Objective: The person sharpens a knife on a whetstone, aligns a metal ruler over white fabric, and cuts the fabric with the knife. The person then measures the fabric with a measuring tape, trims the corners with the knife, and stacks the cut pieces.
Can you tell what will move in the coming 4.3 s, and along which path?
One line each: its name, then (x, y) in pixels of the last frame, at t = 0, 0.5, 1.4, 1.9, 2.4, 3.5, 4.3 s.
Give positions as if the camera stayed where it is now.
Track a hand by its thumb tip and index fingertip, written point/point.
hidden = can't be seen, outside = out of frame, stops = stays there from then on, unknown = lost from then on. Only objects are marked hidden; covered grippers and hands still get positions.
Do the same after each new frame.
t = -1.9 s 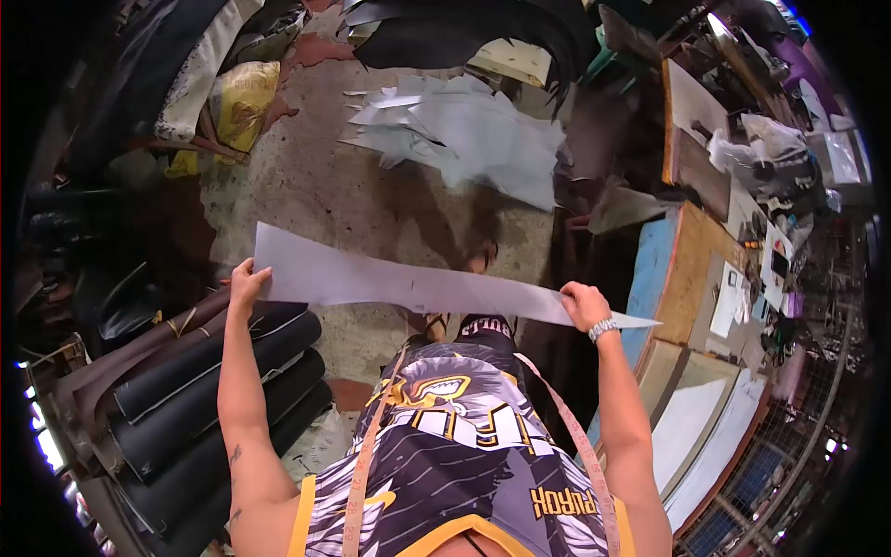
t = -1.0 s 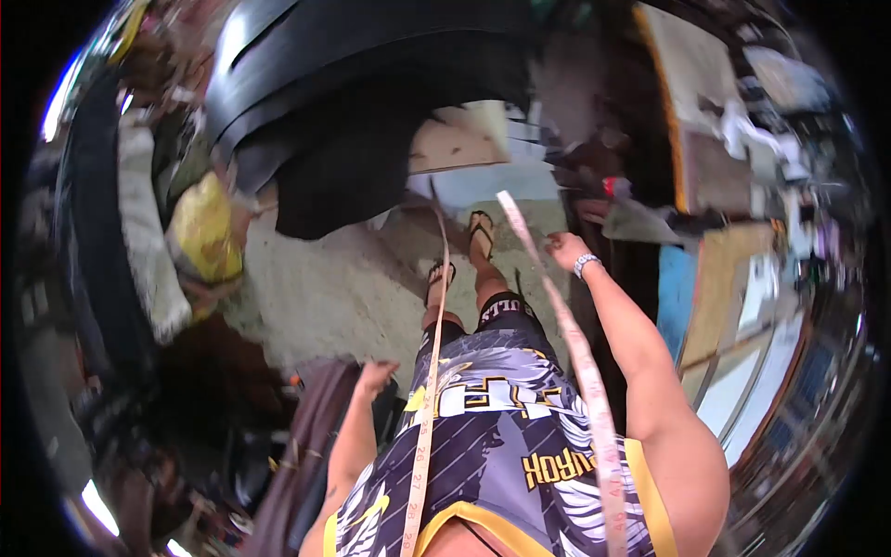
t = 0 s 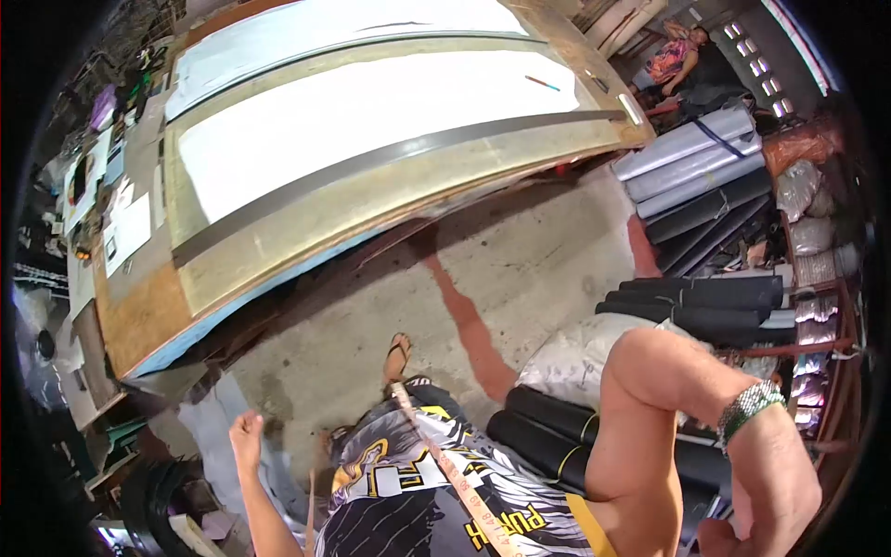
orange measuring tape: (459, 485) (459, 485) (459, 485) (459, 485) (487, 68) (481, 98) (314, 114)
long metal ruler: (397, 150) (397, 150) (413, 168) (354, 208) stops
knife with brown and teal handle: (543, 84) (543, 84) (543, 84) (533, 86) (530, 86) (438, 47) (438, 47)
left hand: (257, 420)/(254, 418) (221, 249)/(212, 248) (232, 206)/(237, 207) (433, 121)/(433, 128) (601, 73)/(581, 90) (464, 106)/(456, 115) (198, 178)/(193, 186)
right hand: outside (586, 58)/(602, 100) (510, 85)/(508, 93) (547, 92)/(545, 85) (545, 90)/(546, 86) (502, 99)/(502, 103) (443, 81)/(451, 82)

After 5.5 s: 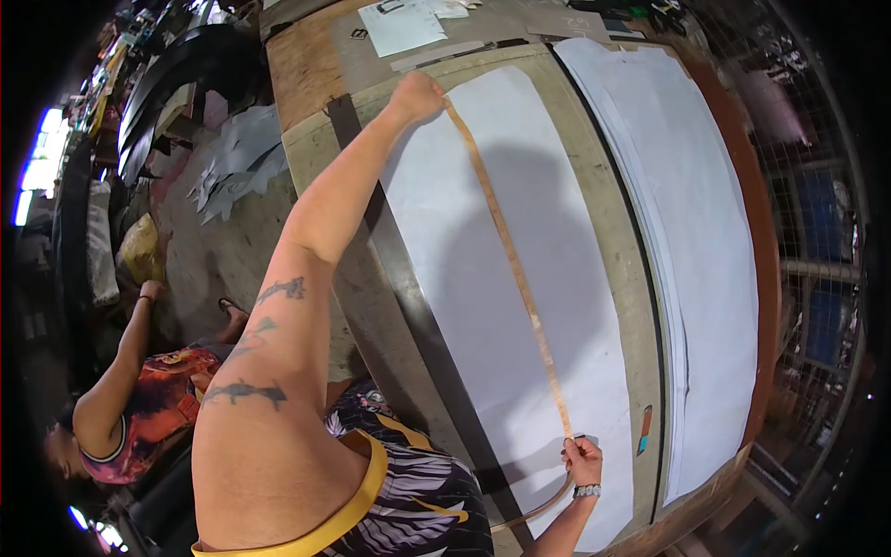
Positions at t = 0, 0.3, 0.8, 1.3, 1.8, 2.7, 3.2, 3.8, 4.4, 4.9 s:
orange measuring tape: (518, 272) (511, 271) (539, 400) (539, 412) (543, 402) (579, 521) (570, 490) (571, 480) (572, 476) (570, 471)
left hand: (446, 103)/(436, 99) (430, 85)/(423, 83) (431, 60)/(421, 67) (436, 62)/(422, 59) (587, 359)/(600, 341) (562, 543)/(578, 536) (563, 541)/(580, 532) (566, 531)/(578, 531) stops
right hand: (568, 440)/(566, 449) (570, 436)/(566, 444) (576, 521)/(573, 522) (579, 531)/(576, 534) (579, 530)/(575, 537) outside outside (589, 539)/(591, 534) (583, 536)/(585, 534) (644, 520)/(645, 517)

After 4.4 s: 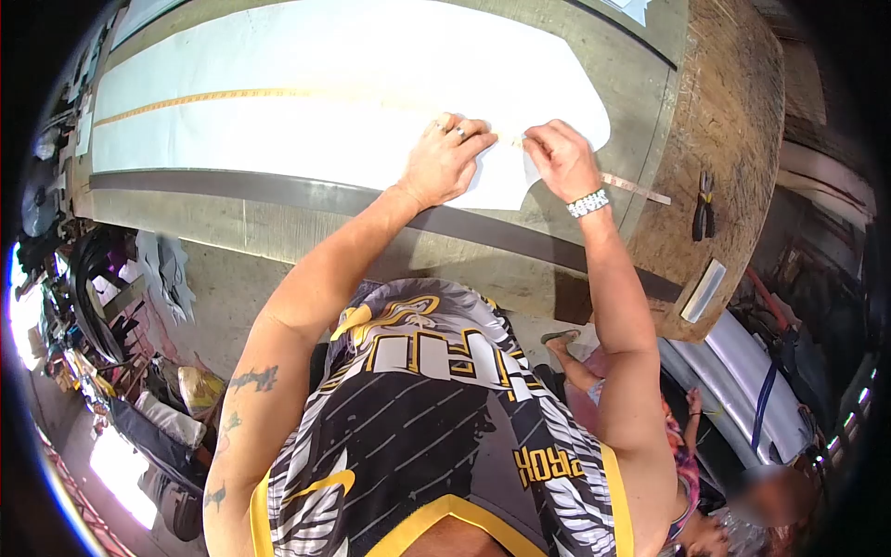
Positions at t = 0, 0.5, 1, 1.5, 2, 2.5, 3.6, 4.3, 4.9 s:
orange measuring tape: (341, 95) (361, 85) (233, 122) (170, 179) (60, 249) (348, 247) (516, 465) stops
knife with brown and teal handle: outside outside outside outside outside outside (655, 194) (595, 186) (566, 155)
small blue chalk piece: (525, 138) hidden hidden hidden hidden hidden hidden (649, 223) (649, 223)
left hand: (468, 157)/(493, 138) (473, 155)/(497, 133) (492, 171)/(487, 143) (365, 187)/(356, 159) (35, 315)/(38, 318) (157, 286)/(171, 303) (497, 214)/(496, 162) (504, 100)/(508, 74) (502, 99)/(502, 68)
right hand: (531, 143)/(532, 139) (607, 39)/(610, 38) (670, 230)/(676, 232) (385, 180)/(398, 175) (98, 467)/(103, 444) outside (637, 193)/(642, 202) (593, 166)/(576, 155) (549, 131)/(550, 132)

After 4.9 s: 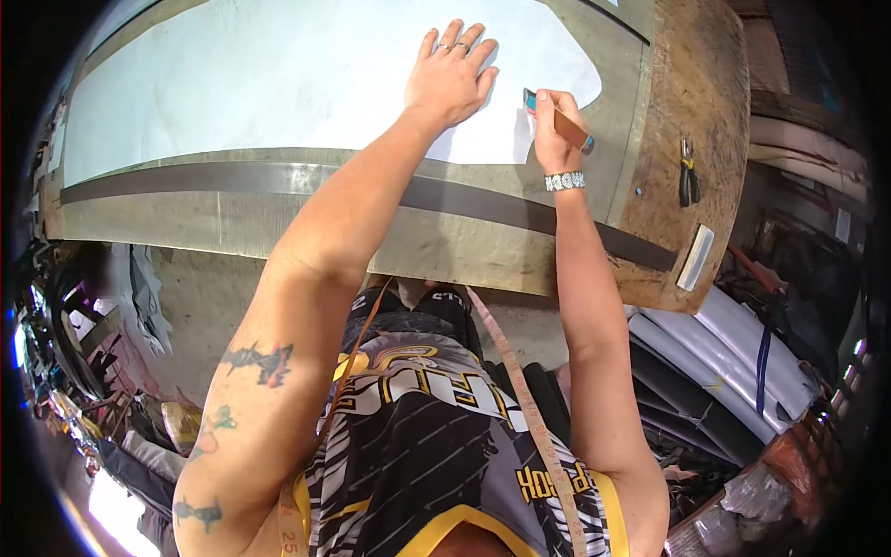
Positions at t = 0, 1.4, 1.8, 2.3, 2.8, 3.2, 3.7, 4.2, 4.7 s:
knife with brown and teal handle: (558, 121) (546, 200) (612, 198) (575, 183) (539, 198) (531, 198) (537, 181) (545, 169) (536, 178)
left hand: (493, 67)/(490, 39) (500, 76)/(488, 34) (508, 165)/(513, 113) (508, 160)/(502, 151) (504, 173)/(501, 165) (502, 172)/(503, 168) (503, 166)/(508, 157) (506, 157)/(510, 142) (504, 160)/(505, 148)
right hand: (543, 95)/(542, 98) (517, 188)/(518, 193) (594, 173)/(595, 179) (587, 188)/(578, 179) (545, 201)/(546, 190) (536, 198)/(537, 192) (544, 181)/(542, 180) (548, 157)/(545, 156) (541, 175)/(540, 167)

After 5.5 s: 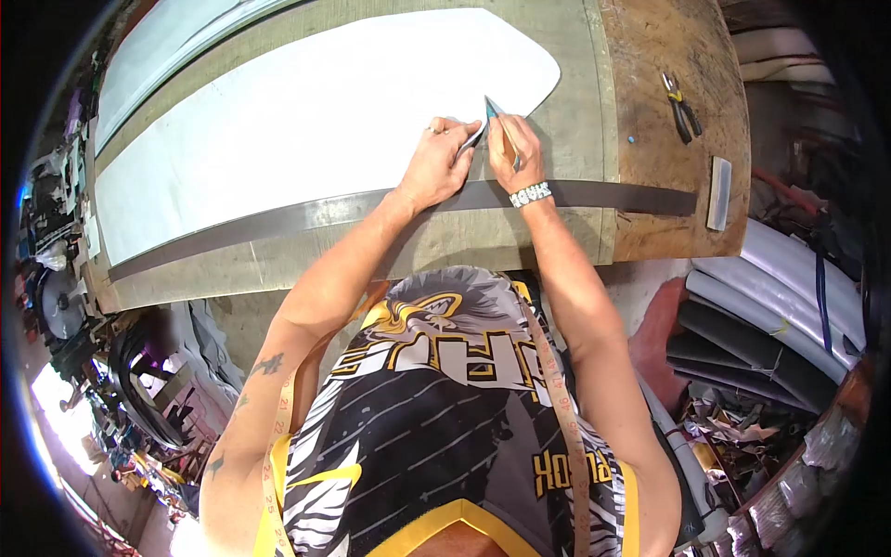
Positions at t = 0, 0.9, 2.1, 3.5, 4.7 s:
knife with brown and teal handle: (503, 131) (498, 127) (491, 105) (495, 79) (490, 50)
left hand: (470, 151)/(479, 126) (468, 163)/(467, 153) stops
right hand: (498, 123)/(498, 121) (494, 124)/(497, 124) (486, 98)/(490, 104) (483, 71)/(485, 74) (480, 41)/(481, 46)

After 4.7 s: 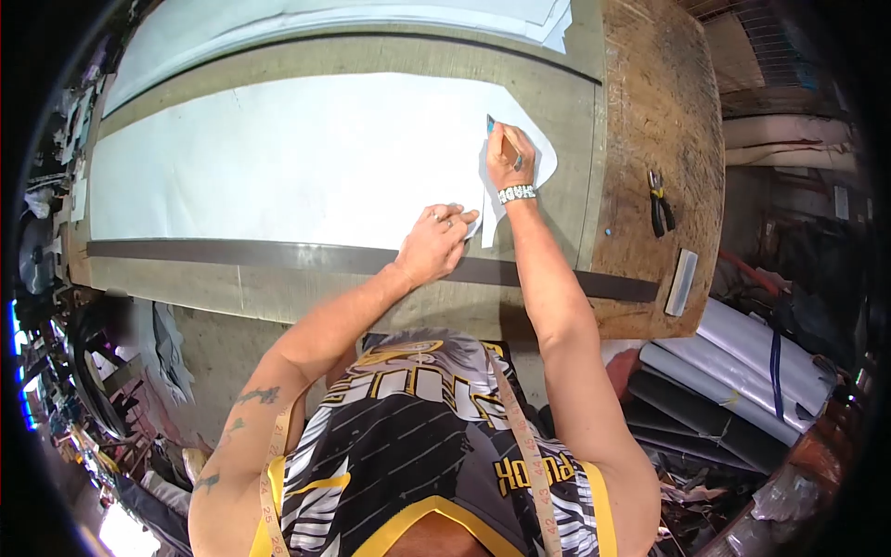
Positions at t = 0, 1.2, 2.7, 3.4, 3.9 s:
knife with brown and teal handle: (505, 142) (596, 145) stops
curved white fabric offcut: hidden (514, 168) (281, 494) hidden hidden
left hand: (457, 241)/(463, 232) (465, 135)/(462, 105) (295, 497)/(291, 493) outside (395, 499)/(396, 502)
right hand: (497, 127)/(496, 131) (498, 103)/(512, 106) (268, 495)/(266, 489) (304, 489)/(303, 481) (274, 420)/(276, 412)

